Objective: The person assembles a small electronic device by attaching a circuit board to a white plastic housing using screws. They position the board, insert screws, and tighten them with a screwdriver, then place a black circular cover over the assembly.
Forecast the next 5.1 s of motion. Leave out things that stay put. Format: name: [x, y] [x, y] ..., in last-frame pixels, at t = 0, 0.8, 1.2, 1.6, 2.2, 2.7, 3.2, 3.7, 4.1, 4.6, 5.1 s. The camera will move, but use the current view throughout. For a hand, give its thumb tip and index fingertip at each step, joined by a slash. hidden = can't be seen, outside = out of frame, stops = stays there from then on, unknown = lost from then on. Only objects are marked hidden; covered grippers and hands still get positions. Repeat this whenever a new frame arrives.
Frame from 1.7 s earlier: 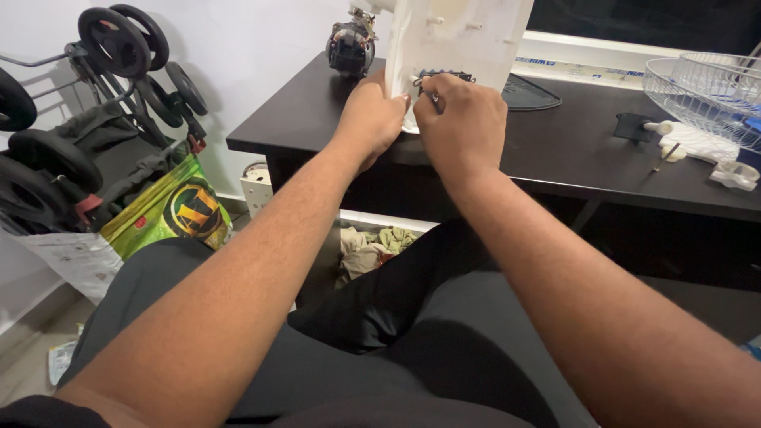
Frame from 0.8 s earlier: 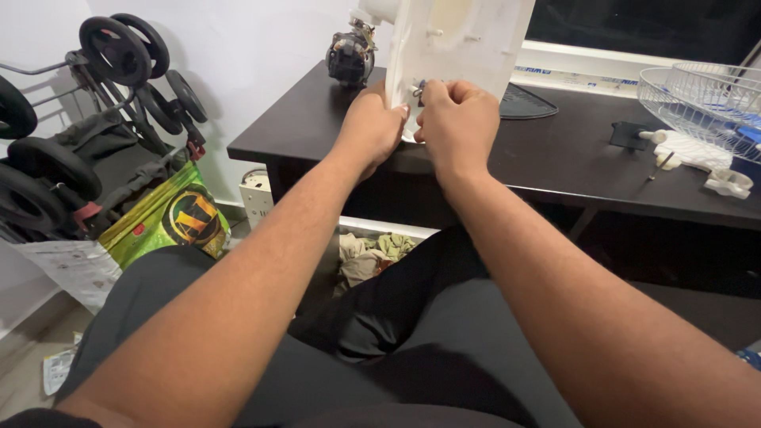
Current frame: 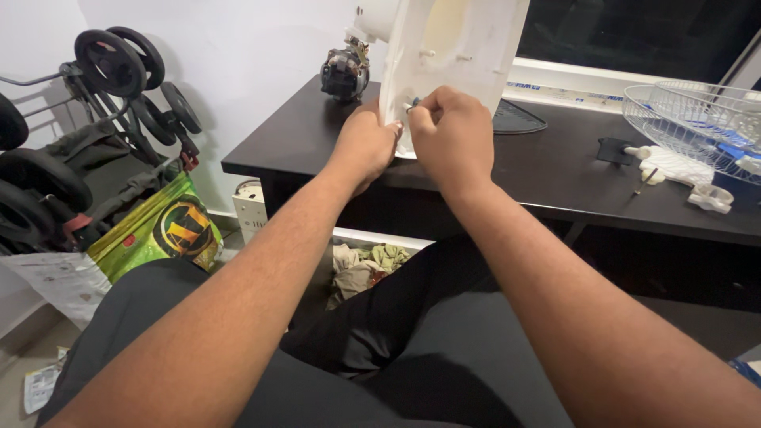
small blue screwdriver: [415, 103] hidden hidden hidden hidden hidden [414, 105] [423, 110] [430, 115] [439, 121] [431, 116]
left hand: [399, 126]/[404, 106] [400, 126]/[403, 111] [397, 124]/[403, 112] [398, 126]/[402, 111] [400, 126]/[404, 110] [400, 125]/[404, 113] [397, 126]/[405, 106] [398, 125]/[402, 108] [397, 127]/[400, 122] stops
right hand: [420, 109]/[422, 115] [421, 113]/[430, 119] [416, 123]/[423, 122] [419, 112]/[426, 114] [427, 110]/[434, 116] [429, 116]/[437, 120] [423, 110]/[429, 111] [421, 117]/[422, 117] [418, 115]/[440, 118] [452, 119]/[448, 123] [442, 107]/[447, 112]

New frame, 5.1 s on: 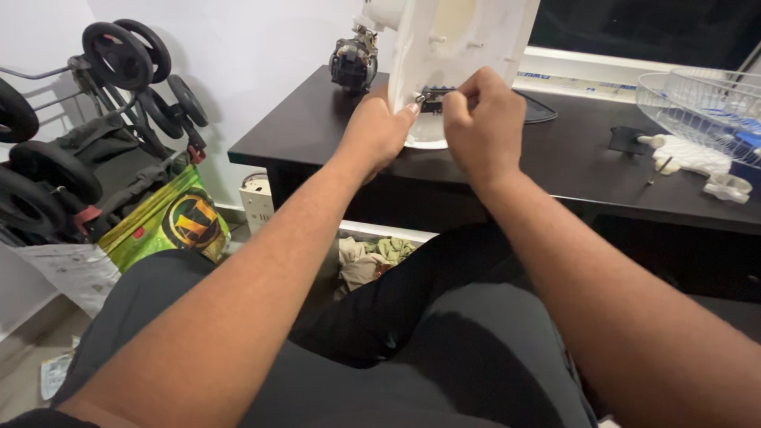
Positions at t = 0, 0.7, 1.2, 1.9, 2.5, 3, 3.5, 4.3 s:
small blue screwdriver: [438, 103] [424, 101] [426, 102] hidden hidden [490, 93] [481, 100] [482, 100]
left hand: [413, 107]/[410, 106] [405, 100]/[408, 84] [402, 107]/[407, 82] [402, 113]/[407, 85] [403, 112]/[406, 92] stops
right hand: [449, 94]/[455, 100] [435, 105]/[437, 100] [432, 104]/[437, 101] [435, 105]/[434, 105] [499, 88]/[497, 94] [498, 94]/[494, 99] [491, 100]/[486, 102] [489, 101]/[486, 102]

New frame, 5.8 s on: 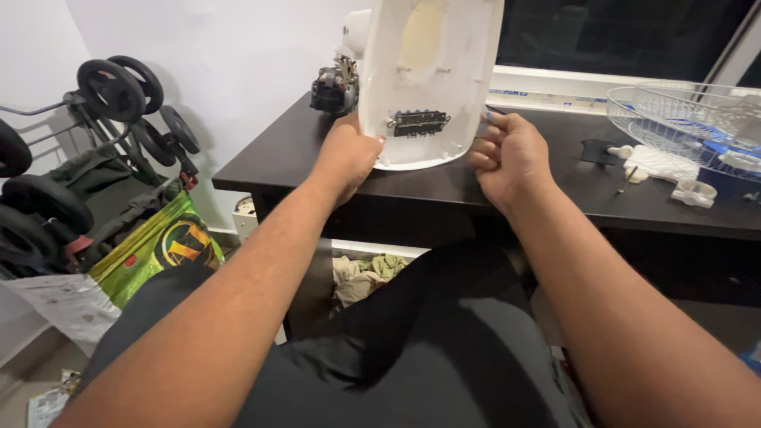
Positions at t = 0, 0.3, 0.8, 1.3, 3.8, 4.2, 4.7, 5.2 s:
white plastic fan housing with motor: [428, 71] [423, 69] [420, 73] [419, 70] [356, 61] [347, 55] hidden hidden
small blue screwdriver: [487, 117] [508, 121] [528, 138] [550, 154] stops
black vented cover plate: [525, 126] [525, 126] [525, 126] [490, 113] [383, 84] [414, 68] [410, 71] [407, 77]
left hand: [384, 139]/[385, 126] [377, 138]/[383, 111] [377, 137]/[383, 111] [373, 137]/[380, 109] [384, 119]/[375, 104] [378, 116]/[353, 81] [375, 118]/[328, 49] [369, 110]/[327, 39]
right hand: [491, 116]/[491, 118] [515, 120]/[502, 117] [539, 148]/[563, 145] [471, 145]/[481, 130] outside [458, 82]/[465, 87] [453, 86]/[466, 90] [443, 88]/[465, 83]

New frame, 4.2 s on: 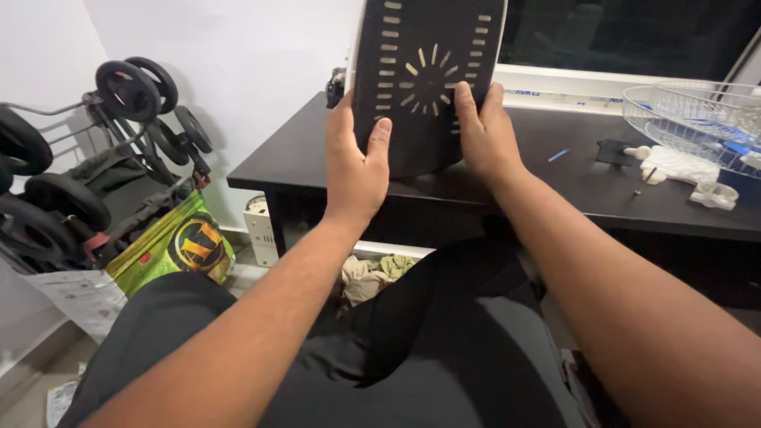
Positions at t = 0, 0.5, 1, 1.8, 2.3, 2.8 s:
white plastic fan housing with motor: [354, 59] hidden hidden [337, 73] [336, 113] [342, 128]
left hand: [385, 120]/[361, 86] [382, 122]/[335, 54] [376, 114]/[335, 44] [362, 84]/[347, 94] unknown
right hand: [465, 85]/[472, 91] [460, 90]/[473, 93] [450, 92]/[472, 86] [431, 129]/[431, 124] [438, 125]/[443, 109] [446, 129]/[454, 120]

